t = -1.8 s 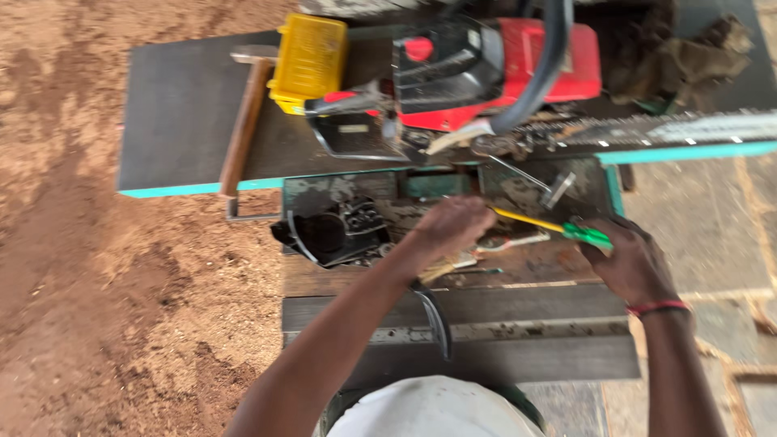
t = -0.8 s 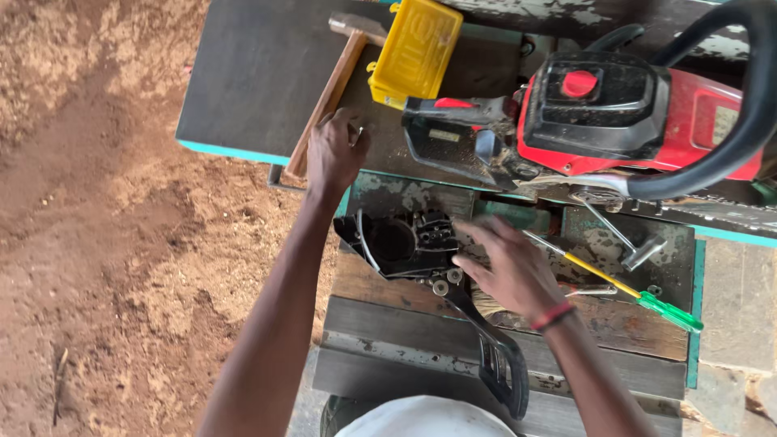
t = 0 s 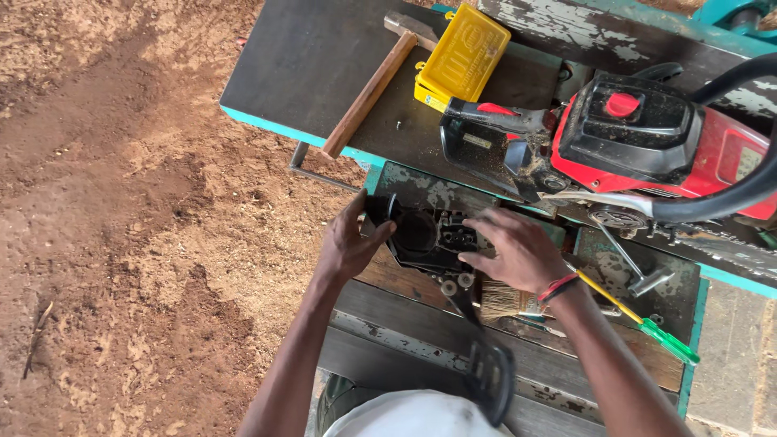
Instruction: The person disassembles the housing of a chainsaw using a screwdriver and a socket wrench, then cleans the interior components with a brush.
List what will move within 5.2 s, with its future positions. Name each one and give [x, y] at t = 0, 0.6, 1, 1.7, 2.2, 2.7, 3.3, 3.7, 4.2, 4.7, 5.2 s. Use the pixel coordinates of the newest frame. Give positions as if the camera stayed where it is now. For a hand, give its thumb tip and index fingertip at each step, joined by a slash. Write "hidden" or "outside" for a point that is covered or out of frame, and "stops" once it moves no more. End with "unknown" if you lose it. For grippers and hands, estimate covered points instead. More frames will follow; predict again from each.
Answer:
yellow screwdriver with green handle: [626, 310] [626, 310] [621, 297] [650, 277] [573, 278] [535, 250] [525, 250] [507, 273] [502, 261] [472, 259] [491, 243]
black chainsaw clutch cover with hand guard: [432, 248] [428, 249] [428, 252] [452, 282] [440, 291] [437, 281] [432, 279] [439, 257] [426, 262] [428, 245] [424, 248]
small black cover plate: [456, 233] [460, 258] hidden hidden hidden hidden hidden hidden hidden hidden hidden
left hand: [394, 225]/[369, 188] [372, 241]/[354, 214] [487, 302]/[466, 261] [514, 298]/[517, 243] [496, 272]/[502, 266] [487, 270]/[492, 259] [481, 269]/[490, 261] [478, 267]/[484, 259] [470, 267]/[472, 264] [469, 265]/[473, 253] [472, 264]/[472, 256]
right hand: [464, 258]/[470, 222] [455, 279]/[475, 257] [616, 291]/[611, 277] [696, 324]/[699, 308] [592, 244]/[615, 194] [519, 222]/[542, 184] [502, 193]/[529, 190] [562, 211]/[535, 257] [555, 174]/[529, 217] [528, 217]/[520, 247] [567, 168]/[543, 217]

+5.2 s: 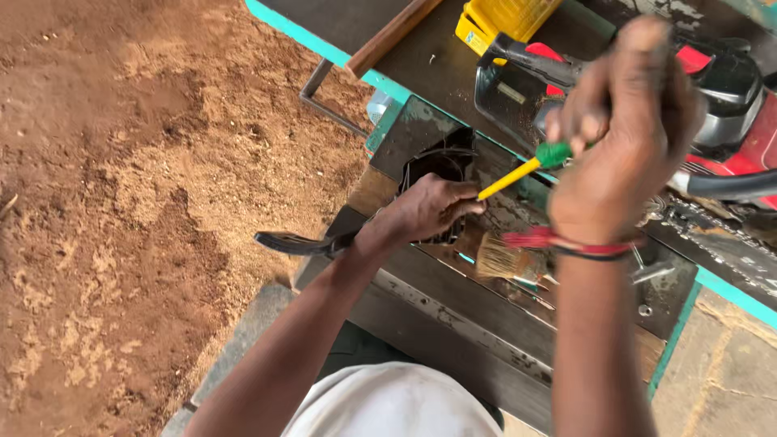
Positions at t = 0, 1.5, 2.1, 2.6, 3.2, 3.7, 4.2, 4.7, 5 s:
yellow screwdriver with green handle: [529, 168] [560, 166] [579, 214] [587, 214] [611, 232] [654, 228] [637, 225] [632, 217] [647, 232]
black chainsaw clutch cover with hand guard: [435, 192] [458, 194] [470, 202] [477, 211] [481, 226] [542, 264] [537, 273] [505, 257] [512, 260]
left hand: [484, 214]/[484, 207] [542, 152]/[544, 86] [486, 222]/[502, 211] [503, 231]/[489, 219] [515, 240]/[503, 216] [572, 244]/[581, 220] [571, 247]/[566, 223] [547, 242]/[505, 213] [551, 245]/[522, 218]
right hand: [660, 68]/[600, 142] [644, 123]/[623, 160] [631, 224]/[599, 185] [633, 215]/[652, 194] [651, 221]/[647, 199] [684, 214]/[676, 190] [654, 233]/[663, 186] [637, 232]/[654, 190] [652, 231]/[665, 201]

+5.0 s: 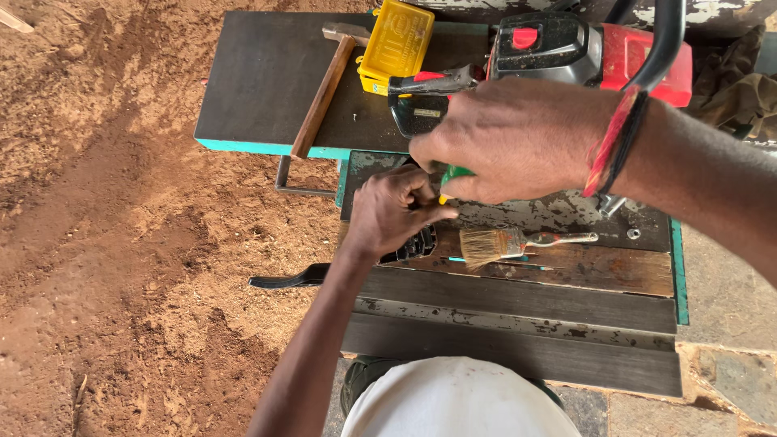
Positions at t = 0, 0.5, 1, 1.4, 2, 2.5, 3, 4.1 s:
yellow screwdriver with green handle: [450, 182] [521, 169] [542, 209] [526, 212] [525, 215] [517, 213] stops
black chainsaw clutch cover with hand guard: [406, 235] [399, 212] [401, 208] [402, 206] [407, 206] [405, 207] [398, 223] [398, 223]
small black cover plate: hidden hidden hidden hidden hidden hidden [427, 238] [459, 248]
left hand: [454, 214]/[427, 205] [425, 219]/[421, 220] [427, 226]/[432, 205] [428, 224]/[428, 210] [437, 219]/[449, 202] [438, 229]/[428, 216] [368, 117]/[364, 120] [231, 251]/[224, 231]
right hand: [458, 180]/[460, 159] [549, 165]/[552, 148] [579, 222]/[580, 214] [567, 231]/[567, 212] [564, 230]/[564, 217] [535, 228]/[538, 222] [449, 249]/[453, 237] [454, 271]/[460, 224]

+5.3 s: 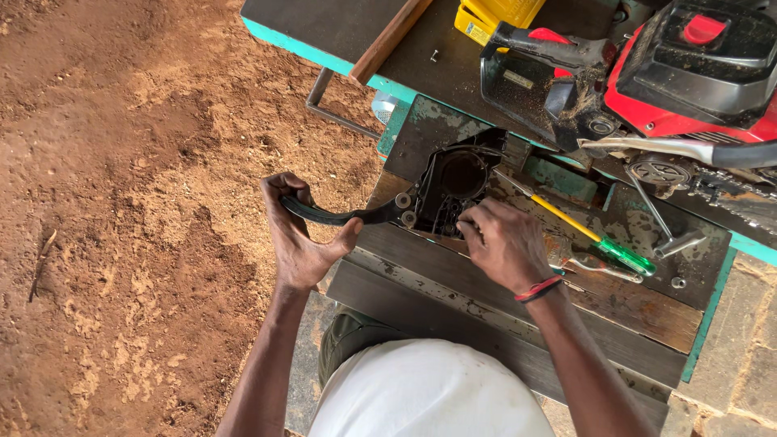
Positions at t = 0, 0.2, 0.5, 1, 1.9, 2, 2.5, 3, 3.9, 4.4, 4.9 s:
black chainsaw clutch cover with hand guard: [442, 194] [442, 194] [441, 195] [437, 188] [398, 178] [392, 179] [414, 162] [437, 121] [447, 112] [446, 100] [446, 85]
metal T-shaped socket wrench: [656, 216] [656, 216] [656, 216] [656, 216] [654, 206] [646, 200] [608, 266] [517, 213] [514, 219] [525, 216] [506, 214]
chain tensioner bolt: hidden hidden hidden [554, 282] [570, 297] stops
left hand: [358, 221]/[298, 182] [357, 221]/[299, 183] [359, 221]/[292, 167] [383, 204]/[299, 197] [348, 153]/[279, 145] [338, 147]/[287, 136] [348, 117]/[345, 119] [347, 54]/[356, 68] [325, 50]/[343, 62] [293, 74]/[342, 84] [281, 89]/[325, 88]
right hand: [464, 226]/[467, 222] [472, 214]/[475, 210] [510, 231]/[512, 225] [548, 286]/[553, 279] [667, 218]/[680, 210] [666, 225]/[680, 220] [643, 279]/[630, 265] [539, 236]/[544, 207] [534, 247]/[536, 217] [544, 245]/[546, 210] [519, 244]/[524, 205]

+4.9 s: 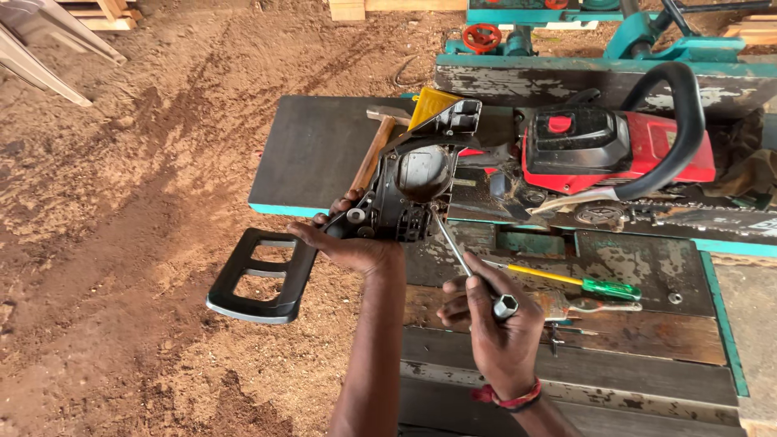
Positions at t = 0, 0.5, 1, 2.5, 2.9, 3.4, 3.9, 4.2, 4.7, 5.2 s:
black chainsaw clutch cover with hand guard: [401, 194] [389, 194] [383, 199] [399, 211] [396, 220] [404, 222] [391, 215] [396, 213] [393, 212] [396, 206]
metal T-shaped socket wrench: [471, 272] [458, 287] [442, 296] [498, 277] [501, 278] [492, 273] [518, 259] [504, 251] [502, 230] [500, 237]
left hand: [290, 224]/[318, 217] [275, 232]/[304, 217] [265, 240]/[298, 225] [276, 235]/[315, 227] [278, 211]/[318, 211] [283, 204]/[320, 212] [275, 207]/[314, 210] [280, 192]/[308, 198] [274, 186]/[303, 189] [274, 184]/[305, 183]
right hand: [472, 283]/[467, 256] [464, 298]/[459, 271] [451, 300]/[444, 273] [502, 280]/[499, 261] [511, 281]/[505, 269] [490, 277]/[492, 269] [521, 264]/[523, 249] [510, 257]/[510, 245] [506, 237]/[506, 228] [510, 232]/[510, 232]

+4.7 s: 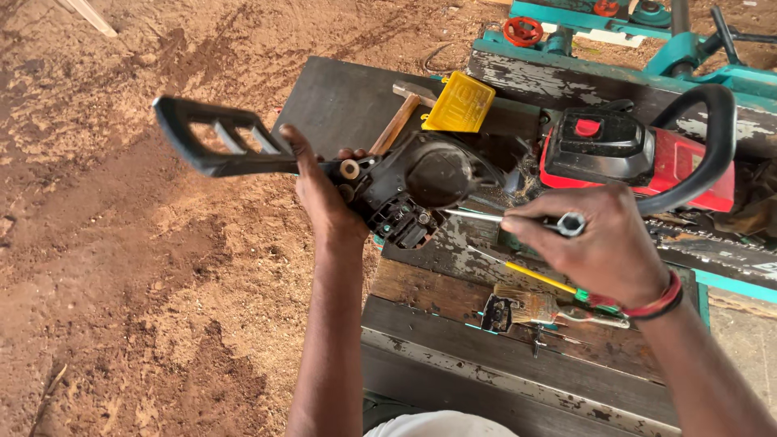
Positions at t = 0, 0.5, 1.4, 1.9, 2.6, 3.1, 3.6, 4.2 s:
black chainsaw clutch cover with hand guard: [401, 189] [405, 184] [399, 170] [385, 169] [361, 168] [362, 164] [370, 161] [381, 164]
metal T-shaped socket wrench: [510, 220] [505, 231] [499, 246] [474, 266] [465, 268] [454, 262] [449, 269] [461, 269]
left hand: [286, 136]/[315, 150] [286, 136]/[318, 144] [288, 152]/[328, 157] [315, 184]/[357, 173] [326, 184]/[357, 166] [342, 183]/[367, 175] [334, 189]/[368, 171] [314, 188]/[346, 171]
right hand: [511, 231]/[513, 223] [516, 229]/[516, 230] [504, 249]/[506, 243] [485, 271]/[485, 262] [468, 278]/[467, 265] [463, 276]/[464, 261] [456, 280]/[453, 262] [459, 280]/[465, 261]

